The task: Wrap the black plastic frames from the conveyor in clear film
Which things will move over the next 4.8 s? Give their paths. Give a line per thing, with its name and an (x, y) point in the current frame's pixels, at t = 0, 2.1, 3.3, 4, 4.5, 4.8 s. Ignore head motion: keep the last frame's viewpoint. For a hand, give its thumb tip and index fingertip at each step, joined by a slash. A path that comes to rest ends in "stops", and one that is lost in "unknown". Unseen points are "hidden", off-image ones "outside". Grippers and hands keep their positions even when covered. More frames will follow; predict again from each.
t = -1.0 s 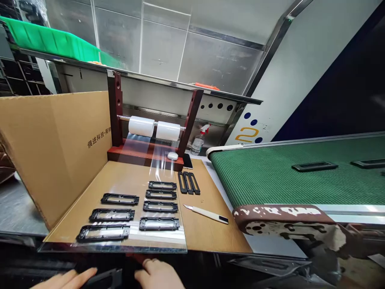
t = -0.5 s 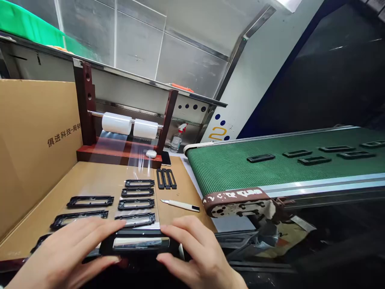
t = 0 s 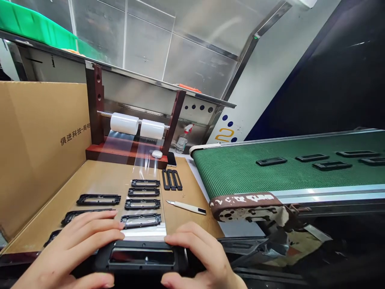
black plastic frame: (142, 257) (152, 171) (164, 160) (171, 155) (174, 158) (176, 159)
right hand: (162, 279)/(167, 241) (160, 175)/(158, 168) (164, 159)/(161, 163) (169, 159)/(167, 163) (173, 162)/(170, 165) (175, 163)/(171, 167)

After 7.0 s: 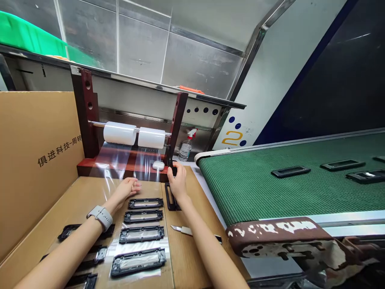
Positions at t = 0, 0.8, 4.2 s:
black plastic frame: (170, 162) (146, 192) (126, 219)
strip of clear film: (147, 183) (147, 183) (129, 195)
left hand: (137, 175)/(139, 179) (135, 175)/(138, 180) (69, 273)/(81, 233)
right hand: (170, 168)/(170, 166) (153, 195)/(151, 188) (167, 268)/(155, 262)

